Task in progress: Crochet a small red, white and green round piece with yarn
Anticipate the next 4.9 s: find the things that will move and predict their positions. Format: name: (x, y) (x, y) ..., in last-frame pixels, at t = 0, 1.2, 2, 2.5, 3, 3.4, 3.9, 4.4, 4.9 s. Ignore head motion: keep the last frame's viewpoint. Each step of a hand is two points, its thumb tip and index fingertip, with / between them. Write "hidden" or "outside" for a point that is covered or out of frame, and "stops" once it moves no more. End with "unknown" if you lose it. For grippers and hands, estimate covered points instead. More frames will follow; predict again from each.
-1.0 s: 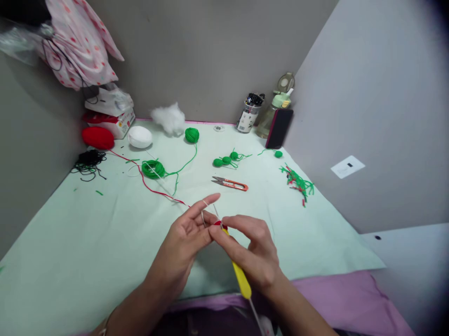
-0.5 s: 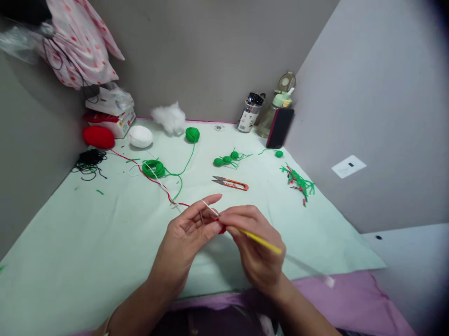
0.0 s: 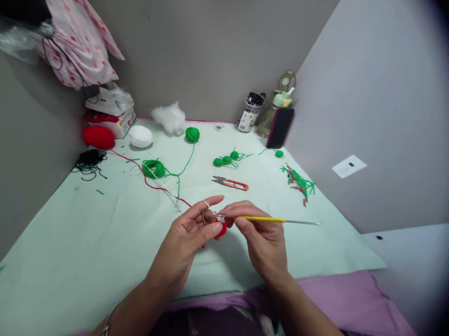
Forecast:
yellow-handled crochet hook: (264, 219) (265, 227) (259, 206) (279, 249) (278, 254) (272, 215) (279, 251) (277, 248) (278, 238)
right hand: (235, 215)/(226, 216) (229, 220)/(217, 218) (243, 208)/(232, 214) (241, 235)/(223, 233) (239, 236)/(223, 233) (247, 218)/(234, 223) (241, 235)/(224, 233) (238, 232)/(223, 229) (239, 227)/(226, 223)

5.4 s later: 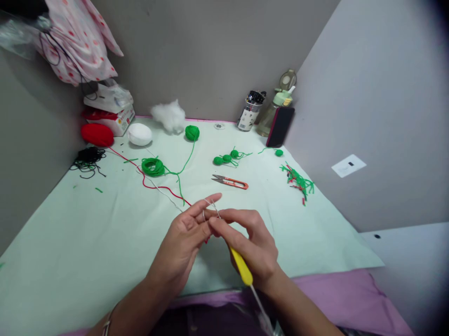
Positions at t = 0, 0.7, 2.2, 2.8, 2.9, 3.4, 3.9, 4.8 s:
yellow-handled crochet hook: (239, 261) (263, 214) (274, 216) (282, 249) (281, 247) (267, 213) (258, 273) (269, 230)
small red and white crochet piece: (218, 224) (222, 225) (217, 225) (218, 222) (218, 222) (234, 227) (216, 222) (225, 228)
left hand: (222, 213)/(220, 193) (226, 217)/(222, 193) (220, 216)/(218, 196) (222, 217)/(213, 190) (223, 218)/(213, 191) (230, 228)/(226, 199) (222, 218)/(219, 197) (227, 223)/(223, 198)
right hand: (226, 227)/(216, 219) (237, 214)/(228, 216) (247, 215)/(234, 218) (237, 234)/(224, 229) (238, 232)/(223, 227) (249, 217)/(234, 222) (228, 240)/(214, 230) (238, 221)/(228, 222)

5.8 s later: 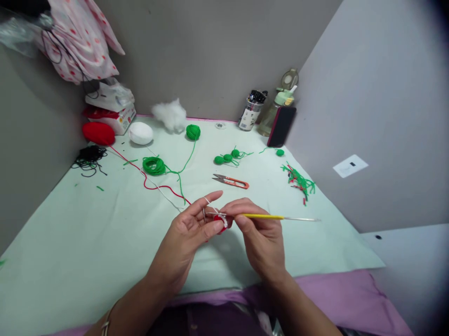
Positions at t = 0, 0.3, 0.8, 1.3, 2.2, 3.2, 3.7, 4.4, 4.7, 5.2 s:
yellow-handled crochet hook: (262, 217) (261, 204) (275, 212) (240, 275) (272, 211) (249, 196) (220, 157) (168, 185) (169, 192) (168, 188)
small red and white crochet piece: (222, 224) (220, 225) (219, 225) (223, 225) (211, 222) (213, 232) (196, 170) (182, 166) (185, 178) (183, 175)
left hand: (228, 216)/(223, 192) (227, 220)/(224, 196) (223, 216)/(224, 197) (228, 221)/(225, 197) (222, 214)/(223, 196) (225, 225)/(228, 198) (198, 167)/(191, 153) (183, 160)/(185, 162) (185, 163)/(188, 167) (187, 163)/(185, 172)
right hand: (235, 214)/(226, 214) (244, 204)/(235, 211) (250, 213)/(237, 219) (224, 236)/(212, 230) (246, 212)/(236, 213) (241, 195)/(228, 202) (195, 159)/(195, 159) (183, 173)/(170, 168) (189, 165)/(188, 161) (188, 170)/(186, 177)

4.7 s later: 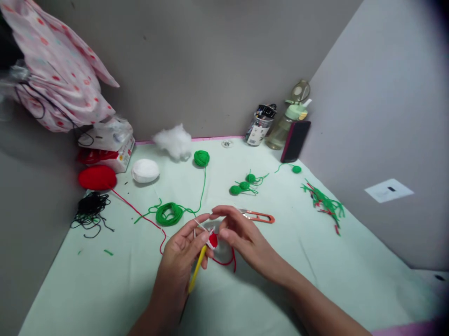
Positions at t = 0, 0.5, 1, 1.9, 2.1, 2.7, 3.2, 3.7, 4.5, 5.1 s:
yellow-handled crochet hook: (197, 268) (197, 266) (196, 269) (194, 264) (191, 256) (197, 261) (201, 264) (203, 266) (194, 260) (202, 281)
small red and white crochet piece: (212, 241) (210, 239) (209, 241) (196, 232) (193, 225) (200, 231) (204, 235) (205, 237) (199, 232) (207, 235)
orange thread snips: (256, 217) (256, 217) (256, 217) (256, 217) (250, 214) (227, 240) (223, 236) (224, 236) (245, 219) (247, 220)
left hand: (212, 226)/(208, 216) (214, 226)/(209, 229) (210, 227)/(205, 242) (198, 221)/(189, 230) (192, 216)/(184, 224) (200, 220)/(192, 229) (204, 223)/(197, 233) (206, 226)/(200, 235) (200, 218)/(195, 231) (201, 226)/(198, 228)
right hand: (217, 229)/(213, 218) (214, 230)/(213, 238) (220, 229)/(215, 233) (239, 217)/(231, 209) (255, 214)/(247, 214) (221, 226)/(216, 253) (214, 236)/(216, 254) (214, 238)/(217, 256) (235, 220)/(236, 220) (228, 268)/(204, 262)

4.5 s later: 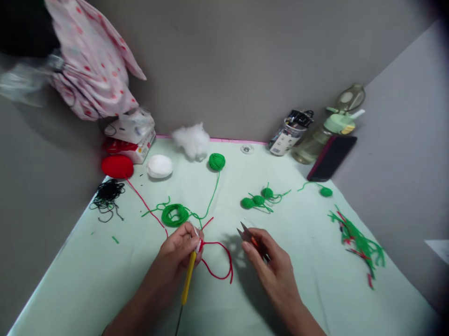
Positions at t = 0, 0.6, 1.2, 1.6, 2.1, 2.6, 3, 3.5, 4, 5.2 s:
yellow-handled crochet hook: (189, 277) (192, 309) hidden (269, 234) (264, 223) (272, 225) (302, 238) hidden outside (279, 257)
small red and white crochet piece: (200, 245) (207, 253) (205, 261) (211, 225) (215, 226) (217, 225) (220, 236) (224, 245) (236, 256) (224, 256)
orange thread snips: (254, 243) (252, 255) stops
left hand: (203, 231)/(196, 242) (202, 242)/(199, 242) (202, 255)/(191, 240) (211, 221)/(204, 192) (213, 213)/(213, 191) (215, 217)/(209, 186) (220, 228)/(213, 189) (225, 234)/(222, 204) (248, 258)/(232, 212) (228, 253)/(224, 225)
right hand: (242, 240)/(243, 238) (224, 305)/(197, 293) (243, 288)/(205, 268) (217, 222)/(209, 218) (217, 220)/(223, 213) (226, 217)/(221, 216) (258, 227)/(242, 228) (281, 280)/(249, 281) (244, 279)/(218, 278) (244, 248)/(231, 247)

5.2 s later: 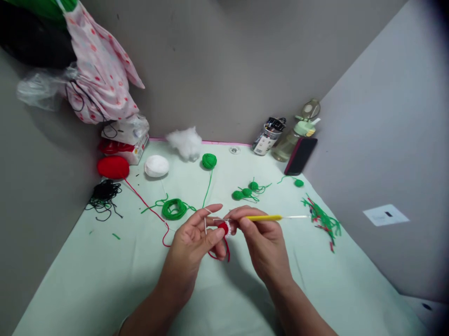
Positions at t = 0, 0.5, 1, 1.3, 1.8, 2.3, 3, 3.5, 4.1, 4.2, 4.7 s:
yellow-handled crochet hook: (262, 218) (273, 223) (257, 267) (259, 231) (260, 231) (259, 227) (268, 244) (266, 224) (258, 224) stops
small red and white crochet piece: (224, 228) (220, 231) (219, 236) (218, 232) (218, 234) (218, 235) (215, 232) (213, 232) (215, 237) stops
left hand: (227, 223)/(222, 207) (222, 221)/(219, 208) (221, 224)/(221, 209) (219, 223)/(216, 208) (222, 227)/(219, 210) (221, 226)/(217, 210) (217, 225)/(214, 210) (218, 226)/(215, 209) (216, 227)/(215, 212) stops
right hand: (239, 217)/(229, 219) (248, 222)/(235, 227) (233, 236)/(218, 232) (234, 225)/(224, 229) (232, 226)/(222, 227) (235, 223)/(227, 225) (237, 233)/(223, 236) (240, 225)/(226, 227) (237, 224)/(227, 226) (231, 227)/(221, 227) (234, 224)/(225, 227)

